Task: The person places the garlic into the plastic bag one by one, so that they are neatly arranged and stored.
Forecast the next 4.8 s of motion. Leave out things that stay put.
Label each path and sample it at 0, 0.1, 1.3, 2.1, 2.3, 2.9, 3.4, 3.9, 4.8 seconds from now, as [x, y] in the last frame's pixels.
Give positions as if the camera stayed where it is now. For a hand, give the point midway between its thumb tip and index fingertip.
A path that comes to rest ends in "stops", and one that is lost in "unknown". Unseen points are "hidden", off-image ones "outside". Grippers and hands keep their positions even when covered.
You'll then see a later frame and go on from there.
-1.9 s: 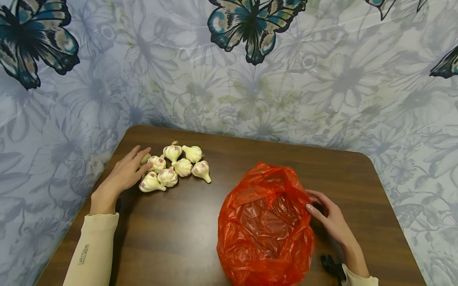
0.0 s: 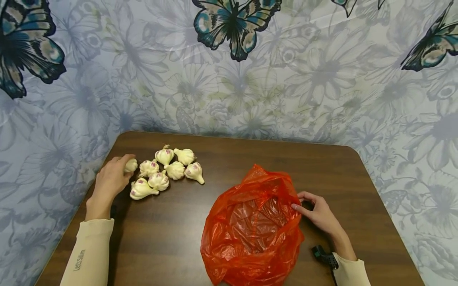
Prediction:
white garlic bulb: [130, 165] [130, 165] [133, 156] [164, 152] [170, 151] [200, 150] [222, 150] [235, 159] [263, 197]
left hand: [131, 165] [131, 165] [130, 156] [162, 151] [169, 151] [201, 151] [223, 150] [238, 160] [265, 199]

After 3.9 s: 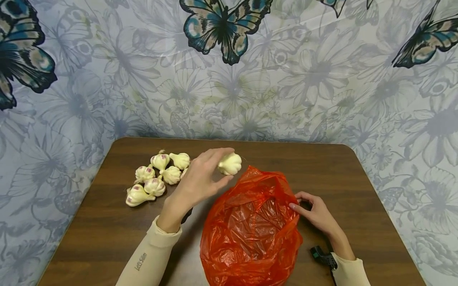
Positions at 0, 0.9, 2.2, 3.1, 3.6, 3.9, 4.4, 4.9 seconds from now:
white garlic bulb: [230, 164] [259, 200] [259, 225] [254, 233] stops
left hand: [233, 165] [262, 202] [261, 228] [267, 230] [266, 237] [268, 237] [267, 232] [258, 220]
right hand: [291, 205] [291, 206] [291, 206] [291, 206] [289, 211] [291, 213] stops

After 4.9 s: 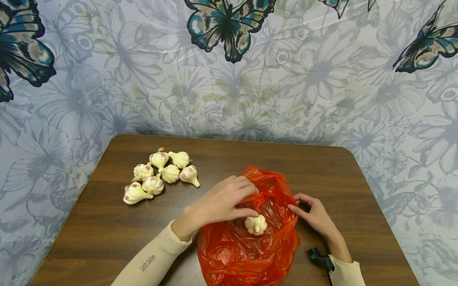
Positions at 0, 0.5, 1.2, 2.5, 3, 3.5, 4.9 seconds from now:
long-stemmed garlic bulb with purple marks: [135, 193] [135, 193] [135, 193] [135, 193] [135, 193] [138, 184] [134, 174]
left hand: [259, 206] [246, 197] [217, 188] [150, 162] [139, 168] [137, 181] [138, 175]

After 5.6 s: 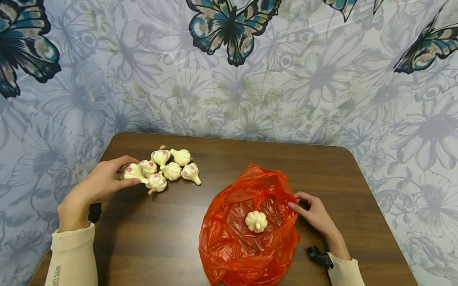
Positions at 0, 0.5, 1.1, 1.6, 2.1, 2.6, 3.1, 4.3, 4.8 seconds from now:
long-stemmed garlic bulb with purple marks: [133, 173] [140, 172] [165, 175] [180, 176] [204, 179] [234, 199] [241, 210] [236, 218] [236, 218]
left hand: [138, 173] [145, 172] [169, 174] [184, 177] [209, 180] [241, 201] [248, 212] [240, 225] [240, 222]

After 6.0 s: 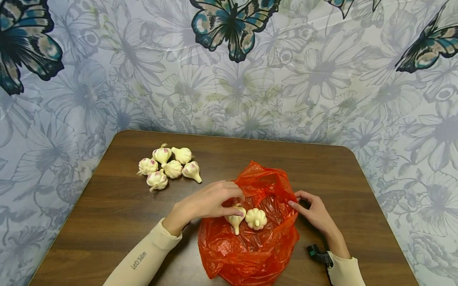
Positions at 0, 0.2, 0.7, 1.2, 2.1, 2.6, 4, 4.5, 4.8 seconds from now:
left hand: [243, 210] [244, 210] [238, 198] [228, 195] [176, 170] [152, 162] [165, 185] [166, 180] [167, 181]

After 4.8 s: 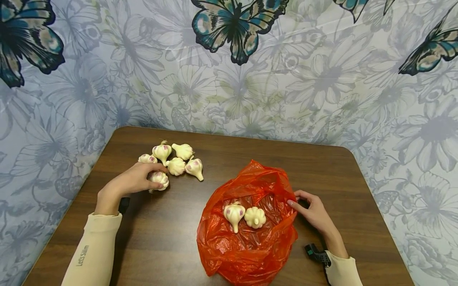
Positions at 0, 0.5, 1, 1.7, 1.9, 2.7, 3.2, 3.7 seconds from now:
round purple-streaked garlic bulb: [159, 181] [149, 171] [151, 167] [159, 166] [167, 165] [196, 172] [217, 189] [230, 205]
left hand: [163, 182] [154, 171] [155, 164] [163, 164] [170, 164] [201, 173] [222, 190] [237, 208]

